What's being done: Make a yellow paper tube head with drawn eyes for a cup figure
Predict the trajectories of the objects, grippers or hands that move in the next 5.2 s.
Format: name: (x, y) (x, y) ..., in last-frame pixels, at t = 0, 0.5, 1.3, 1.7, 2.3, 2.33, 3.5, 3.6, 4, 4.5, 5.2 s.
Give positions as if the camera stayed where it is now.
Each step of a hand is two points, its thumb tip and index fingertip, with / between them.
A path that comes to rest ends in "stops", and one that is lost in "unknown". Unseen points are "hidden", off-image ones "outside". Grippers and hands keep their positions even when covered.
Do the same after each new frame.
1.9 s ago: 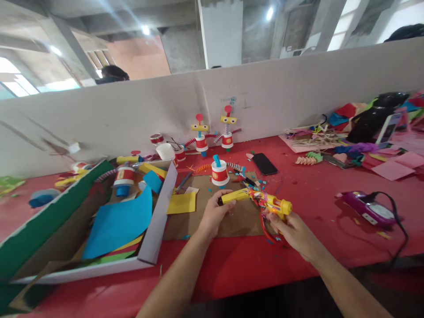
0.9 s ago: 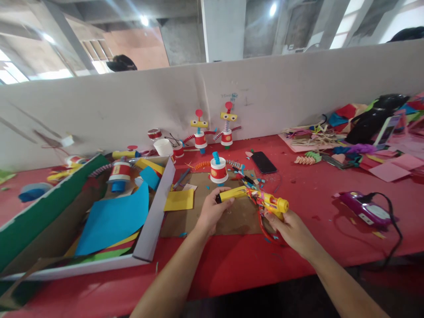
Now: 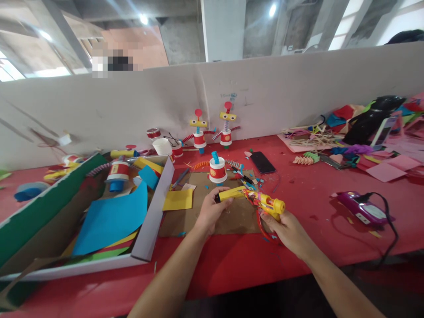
yellow hot glue gun: (270, 206) (270, 205) (292, 200) (301, 203) stops
yellow paper tube: (231, 193) (231, 193) (226, 193) (213, 200) (224, 189) (224, 189) (224, 197) (223, 198) (224, 197) (207, 193) (211, 196)
left hand: (234, 199)/(230, 190) (234, 199)/(230, 190) (226, 197)/(224, 187) (209, 198)/(211, 196) (221, 188)/(222, 182) (222, 189)/(222, 182) (226, 197)/(224, 193) (225, 197)/(223, 192) (224, 197)/(224, 191) (207, 192)/(207, 187) (211, 194)/(211, 190)
right hand: (261, 212)/(262, 217) (262, 212)/(262, 219) (299, 204)/(290, 193) (232, 202)/(227, 189) (234, 190)/(233, 183) (234, 191)/(233, 184) (230, 196)/(230, 192) (230, 196)/(230, 192) (231, 195)/(230, 192) (234, 188)/(234, 188) (246, 181)/(246, 180)

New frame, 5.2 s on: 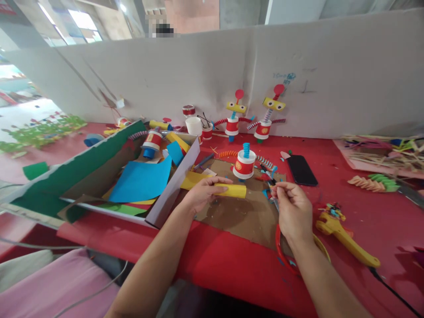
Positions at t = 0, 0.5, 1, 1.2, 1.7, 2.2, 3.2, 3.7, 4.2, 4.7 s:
yellow paper tube: (230, 190) (235, 183) (237, 184) (238, 186) (245, 197) (245, 196) (255, 138) (256, 138) (254, 142) (251, 142)
left hand: (231, 188)/(232, 183) (232, 191)/(231, 180) (234, 190)/(231, 178) (236, 186)/(235, 181) (242, 192)/(242, 188) (237, 183)/(239, 183) (257, 153)/(255, 150) (256, 151)/(254, 148) stops
right hand: (276, 186)/(276, 185) (275, 188)/(274, 185) (280, 186)/(273, 191) (276, 187)/(270, 193) (254, 194)/(250, 192) (253, 195)/(249, 192) (262, 138)/(261, 130) (263, 139)/(264, 128) (259, 147)/(257, 136) (257, 147)/(254, 136)

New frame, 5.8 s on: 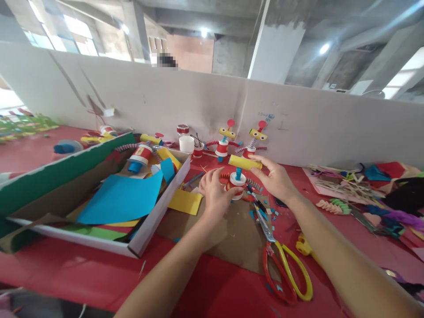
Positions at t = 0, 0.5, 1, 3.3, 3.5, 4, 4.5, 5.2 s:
yellow paper tube: (245, 163) (242, 205) (247, 212) (229, 219) (229, 219) (229, 219) (229, 219) hidden
small yellow paper sheet: (185, 201) (185, 201) (185, 201) (185, 201) (185, 199) (183, 179) (196, 191) (191, 198)
small beige paper piece: (199, 193) (199, 193) (199, 193) (199, 193) (199, 193) (199, 193) (216, 199) (244, 210)
left hand: (240, 185)/(225, 169) (230, 196)/(235, 194) (240, 202)/(240, 204) unknown
right hand: (252, 167)/(248, 156) (255, 198)/(243, 198) (253, 215)/(251, 202) (248, 222)/(242, 224) (247, 225)/(244, 230) (253, 217)/(247, 215) (251, 219)/(246, 219) (252, 213)/(253, 221)

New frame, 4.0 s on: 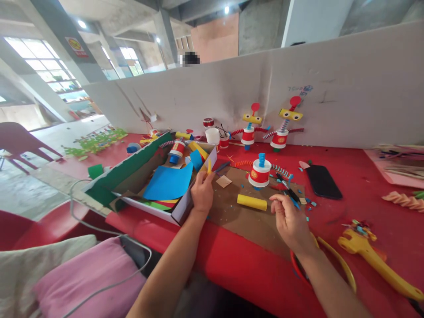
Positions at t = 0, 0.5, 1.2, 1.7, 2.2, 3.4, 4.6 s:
small yellow paper sheet: (209, 166) (221, 177) (216, 183) stops
small beige paper piece: (224, 181) (240, 186) (269, 196) (265, 200) (262, 198) (258, 196) (261, 201)
left hand: (209, 178)/(212, 172) (220, 182)/(222, 184) (272, 195)/(269, 197) (269, 196)/(265, 200) (266, 196)/(265, 193) (267, 197)/(262, 195) (250, 196)/(269, 196)
right hand: (275, 202)/(269, 200) (273, 203)/(268, 204) (274, 198)/(275, 205) (267, 202)/(274, 213) (272, 200)/(270, 204) (273, 203)/(273, 207) (301, 205)/(300, 216)

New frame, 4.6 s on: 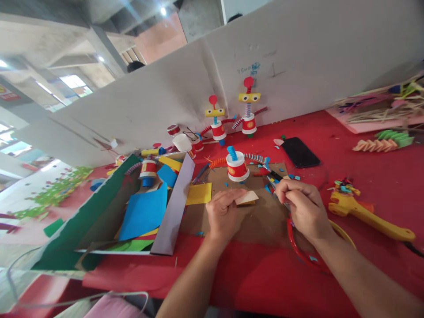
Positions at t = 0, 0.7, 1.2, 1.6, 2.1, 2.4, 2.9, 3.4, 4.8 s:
left hand: (232, 199)/(249, 193) (247, 196)/(251, 192) (239, 196)/(243, 191) (245, 196)/(249, 196) (244, 194)/(247, 194) (246, 195)/(252, 197) (246, 193)/(255, 196) (252, 195)/(254, 200) (251, 196)/(251, 198)
right hand: (282, 192)/(284, 205) (260, 200)/(263, 207) (260, 193)/(257, 185) (259, 193)/(256, 190) (254, 197)/(252, 197) (254, 194)/(254, 194) (254, 193)/(256, 192) (254, 192)/(261, 189) (254, 195)/(254, 199)

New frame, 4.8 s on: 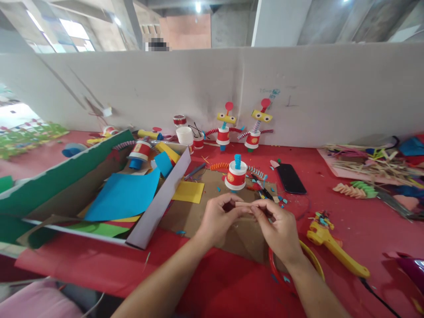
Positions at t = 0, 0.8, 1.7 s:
small beige paper piece: (244, 205) (194, 254) (231, 252)
scissors with red and yellow handles: (274, 247) (280, 239) outside
left hand: (248, 207)/(247, 208) (199, 259)/(197, 262) (234, 254)/(231, 261)
right hand: (251, 207)/(249, 210) (290, 268)/(287, 252) outside/(262, 317)

